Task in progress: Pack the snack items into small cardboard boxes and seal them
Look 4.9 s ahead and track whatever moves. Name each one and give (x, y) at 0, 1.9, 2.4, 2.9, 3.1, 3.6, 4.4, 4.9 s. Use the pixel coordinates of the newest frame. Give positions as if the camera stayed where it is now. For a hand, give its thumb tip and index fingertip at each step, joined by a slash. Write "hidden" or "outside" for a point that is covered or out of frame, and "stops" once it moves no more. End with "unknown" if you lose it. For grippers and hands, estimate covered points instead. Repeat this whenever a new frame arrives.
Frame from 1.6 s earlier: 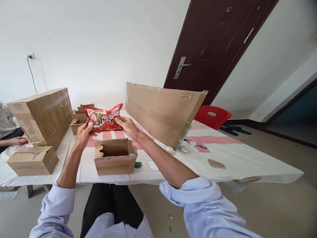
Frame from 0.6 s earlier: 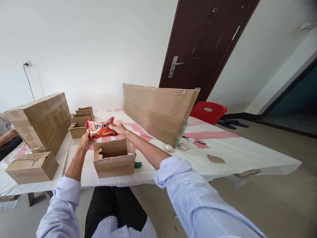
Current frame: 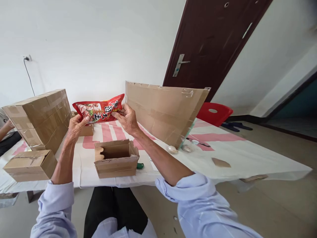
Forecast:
red snack packet: (100, 110) (87, 133) hidden hidden hidden hidden hidden hidden
open small cardboard box: (116, 159) (107, 148) (87, 140) (83, 137) (81, 133) (80, 132) (83, 132) (83, 132)
left hand: (90, 117)/(89, 117) (80, 132)/(78, 135) (80, 150)/(79, 153) (88, 141)/(87, 145) (86, 139)/(85, 143) (89, 140)/(88, 143) (96, 164)/(95, 161) (97, 165)/(97, 163)
right hand: (109, 113)/(117, 111) (113, 140)/(124, 139) (97, 129)/(99, 130) (129, 152)/(128, 149) (136, 166)/(133, 160) (135, 168)/(132, 161) (137, 168)/(134, 161) (138, 169)/(135, 162)

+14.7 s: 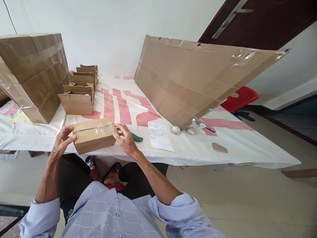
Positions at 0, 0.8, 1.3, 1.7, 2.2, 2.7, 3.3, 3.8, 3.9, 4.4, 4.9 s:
taped small cardboard box: (95, 135) (99, 137) (106, 134) (105, 134) (108, 134) (109, 135) stops
small white label sticker: hidden hidden (96, 134) (96, 134) (96, 134) (96, 134) (110, 132) (111, 133) stops
left hand: (76, 135)/(72, 130) (85, 155)/(75, 129) (97, 159)/(85, 125) (97, 154)/(89, 125) (104, 153)/(99, 124) (105, 153)/(100, 124) (105, 153)/(102, 125) stops
right hand: (113, 132)/(111, 125) (114, 142)/(116, 126) (119, 145)/(118, 121) (119, 146)/(118, 121) (110, 126)/(105, 128) (110, 127)/(109, 132) (112, 126)/(112, 131) (113, 126)/(114, 132) (114, 127)/(114, 132) (115, 127)/(114, 132) (116, 128)/(113, 133)

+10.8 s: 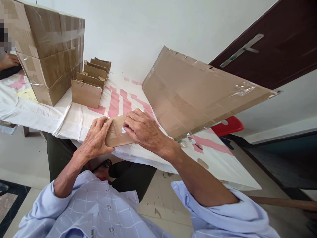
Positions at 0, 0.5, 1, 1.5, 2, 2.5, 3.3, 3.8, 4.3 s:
taped small cardboard box: (120, 131) (120, 131) (119, 130) (119, 130) (107, 121) stops
small white label sticker: (123, 130) (124, 130) (123, 130) (122, 128) (133, 130) (122, 144) stops
left hand: (109, 147)/(116, 121) (110, 147)/(115, 122) (109, 147)/(115, 121) (109, 147)/(115, 121) (83, 127)/(81, 114) (127, 149)/(119, 150) (127, 150)/(120, 154) (123, 148)/(117, 152) (126, 149)/(118, 154)
right hand: (126, 125)/(124, 130) (125, 123)/(124, 127) (125, 123)/(123, 126) (125, 123)/(124, 128) (132, 128)/(135, 131) (121, 142)/(123, 144) (120, 145)/(122, 148) (122, 147)/(122, 149) (123, 147)/(120, 152)

